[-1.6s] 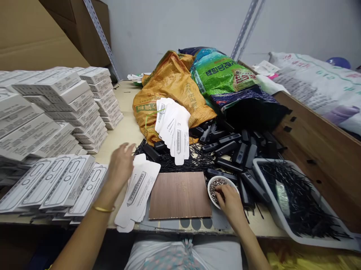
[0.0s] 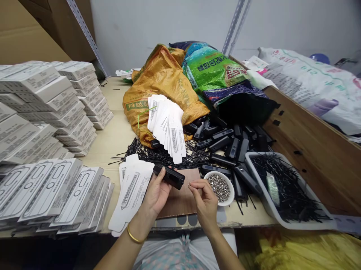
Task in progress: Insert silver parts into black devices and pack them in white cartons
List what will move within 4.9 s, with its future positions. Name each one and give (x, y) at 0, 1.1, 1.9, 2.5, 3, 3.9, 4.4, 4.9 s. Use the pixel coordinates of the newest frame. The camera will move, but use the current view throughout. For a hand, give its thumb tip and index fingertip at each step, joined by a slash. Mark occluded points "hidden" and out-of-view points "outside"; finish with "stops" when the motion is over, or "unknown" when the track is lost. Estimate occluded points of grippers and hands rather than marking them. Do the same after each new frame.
black plastic device: (169, 176) (181, 185) (178, 196) (178, 196) hidden hidden (176, 189) (170, 182)
white printed carton: (131, 194) (131, 194) (134, 193) (163, 211) (166, 213) (151, 174) (157, 193) (171, 185)
left hand: (165, 169)/(164, 164) (183, 189)/(176, 178) (144, 191)/(139, 175) (168, 185)/(166, 174) (175, 190)/(161, 171) (165, 181)/(154, 167) (156, 202)/(164, 183) (177, 192)/(169, 170)
right hand: (192, 186)/(190, 188) (201, 183)/(202, 181) (154, 173)/(155, 173) (173, 173)/(168, 181) (174, 172)/(174, 176) (171, 181)/(169, 175) (183, 195)/(178, 186) (189, 161)/(190, 164)

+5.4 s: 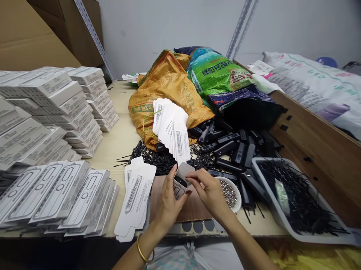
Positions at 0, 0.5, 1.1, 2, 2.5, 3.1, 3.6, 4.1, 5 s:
black plastic device: (223, 175) (223, 175) (223, 175) (223, 175) (205, 176) (180, 179) (183, 186) (175, 180) (173, 197)
white printed carton: (181, 184) (177, 189) (178, 188) (81, 183) (86, 181) stops
small silver part: hidden hidden hidden hidden (225, 188) (198, 189) (204, 185) (194, 191) hidden
left hand: (187, 189)/(176, 166) (183, 193)/(171, 170) (187, 194)/(176, 172) (118, 164)/(115, 154) unknown
right hand: (191, 176)/(189, 177) (180, 187)/(176, 183) (185, 188)/(180, 183) (222, 193)/(219, 194) (228, 188)/(226, 188) (201, 189)/(199, 191) (206, 185)/(206, 185) (197, 192)/(195, 192) (205, 192)/(206, 189)

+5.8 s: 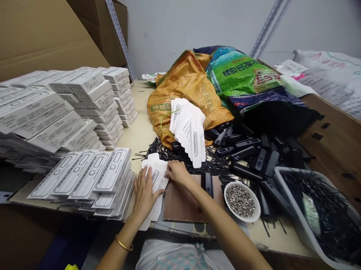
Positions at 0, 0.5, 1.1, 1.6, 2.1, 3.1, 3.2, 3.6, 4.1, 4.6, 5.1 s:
black plastic device: (207, 185) (207, 185) hidden hidden (204, 193) (187, 181) (190, 180) (195, 178) hidden hidden hidden
white printed carton: (155, 182) (177, 204) (196, 217) (191, 214) (192, 197) (190, 181) (192, 180) (198, 180) (197, 186) (195, 191) (60, 167)
left hand: (162, 186)/(153, 169) (182, 196)/(193, 185) (198, 189)/(191, 178) (200, 191)/(181, 169) (200, 197)/(194, 181) (194, 188)/(186, 164) (197, 187)/(188, 163) (201, 186)/(191, 164) (202, 190)/(190, 167) (199, 194)/(190, 174) (97, 151)/(83, 139)
right hand: (166, 175)/(168, 172) (193, 181)/(196, 183) (198, 181)/(197, 183) (204, 178)/(197, 181) (208, 181)/(199, 175) (212, 163)/(214, 165) (212, 162)/(215, 164) (211, 176)/(209, 175) (196, 182)/(193, 181) (200, 197)/(197, 180) (216, 189)/(212, 183)

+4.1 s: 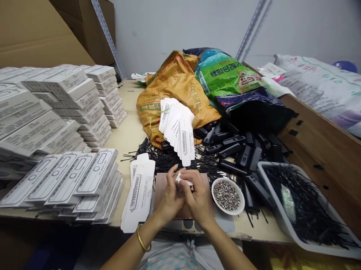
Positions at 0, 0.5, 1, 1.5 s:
white printed carton: (181, 184) (179, 189) (31, 174) (26, 178)
left hand: (188, 188)/(176, 166) (184, 192)/(176, 172) (76, 154)/(60, 143) (109, 173)/(116, 164)
right hand: (181, 180)/(178, 179) (185, 194)/(182, 179) (202, 186)/(199, 180) (195, 191)/(192, 189)

